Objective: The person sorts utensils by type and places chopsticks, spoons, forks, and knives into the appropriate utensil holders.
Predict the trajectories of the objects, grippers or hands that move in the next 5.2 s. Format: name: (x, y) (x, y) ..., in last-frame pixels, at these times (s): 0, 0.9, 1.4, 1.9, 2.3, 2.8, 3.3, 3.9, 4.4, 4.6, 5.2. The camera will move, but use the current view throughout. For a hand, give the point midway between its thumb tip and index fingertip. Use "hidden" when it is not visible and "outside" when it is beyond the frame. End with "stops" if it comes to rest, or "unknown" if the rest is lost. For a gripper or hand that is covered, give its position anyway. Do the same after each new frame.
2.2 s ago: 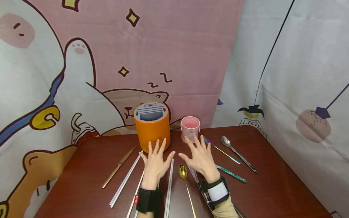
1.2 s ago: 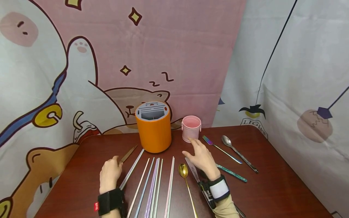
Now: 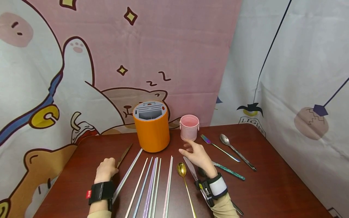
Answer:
copper table knife: (118, 165) (118, 154) (134, 147) (157, 146) (170, 147) (175, 146) (176, 145) (179, 143) (201, 135) (206, 133) (208, 129)
left hand: (112, 173) (114, 164) (130, 155) (154, 154) (165, 155) (170, 156) (171, 156) (168, 146) (178, 135) (183, 131) (186, 130)
right hand: (181, 146) (181, 146) (179, 145) (172, 146) (170, 148) (171, 150) (172, 149) (176, 146) (196, 137) (202, 136) (204, 132)

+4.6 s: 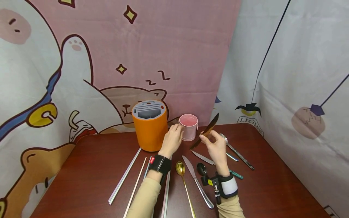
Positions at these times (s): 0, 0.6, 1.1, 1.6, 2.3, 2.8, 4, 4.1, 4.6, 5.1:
copper table knife: (205, 133) (207, 129) (199, 103) (188, 113) (185, 117) (183, 118) stops
right hand: (201, 135) (203, 131) (196, 105) (188, 115) (185, 121) (183, 121) (183, 119) (184, 118) (196, 126) (212, 152)

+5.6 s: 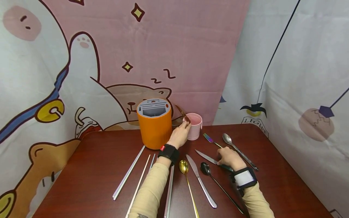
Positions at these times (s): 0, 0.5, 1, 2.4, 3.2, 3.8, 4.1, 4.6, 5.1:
table knife with green handle: (221, 164) (221, 165) (219, 160) (217, 134) (217, 110) (198, 111) (193, 113) (191, 117) (188, 117)
right hand: (219, 163) (219, 166) (219, 162) (215, 138) (214, 111) (197, 111) (193, 115) (191, 118) (189, 119)

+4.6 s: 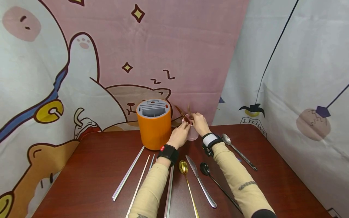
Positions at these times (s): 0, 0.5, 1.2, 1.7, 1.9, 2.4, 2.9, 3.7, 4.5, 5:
right hand: (191, 118) (189, 120) (190, 118) (195, 124) (196, 129) (197, 150) (197, 174) (194, 180) (196, 181) (198, 180)

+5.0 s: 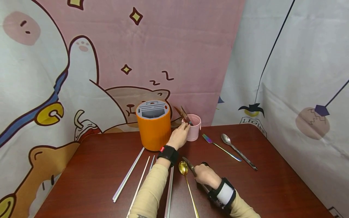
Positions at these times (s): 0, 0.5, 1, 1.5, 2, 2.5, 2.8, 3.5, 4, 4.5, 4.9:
silver table knife: (198, 178) (200, 171) (202, 166) (200, 157) (199, 149) (206, 141) (210, 132) (205, 105) (198, 111) (196, 117) (195, 119)
right hand: (198, 181) (198, 170) (199, 164) (197, 157) (197, 148) (204, 142) (209, 132) (205, 103) (197, 109) (195, 116) (193, 118)

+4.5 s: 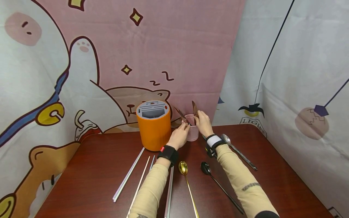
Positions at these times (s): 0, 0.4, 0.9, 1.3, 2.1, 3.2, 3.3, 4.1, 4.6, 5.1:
silver table knife: (196, 117) (195, 119) (191, 119) (188, 119) stops
left hand: (188, 130) (188, 130) (188, 130) (188, 131) (188, 130) (188, 131) (188, 131) (180, 133) (165, 142) (162, 144)
right hand: (195, 116) (193, 118) (190, 120) (188, 120) (189, 120) (207, 135) (208, 136) (227, 136) (242, 149) (242, 156)

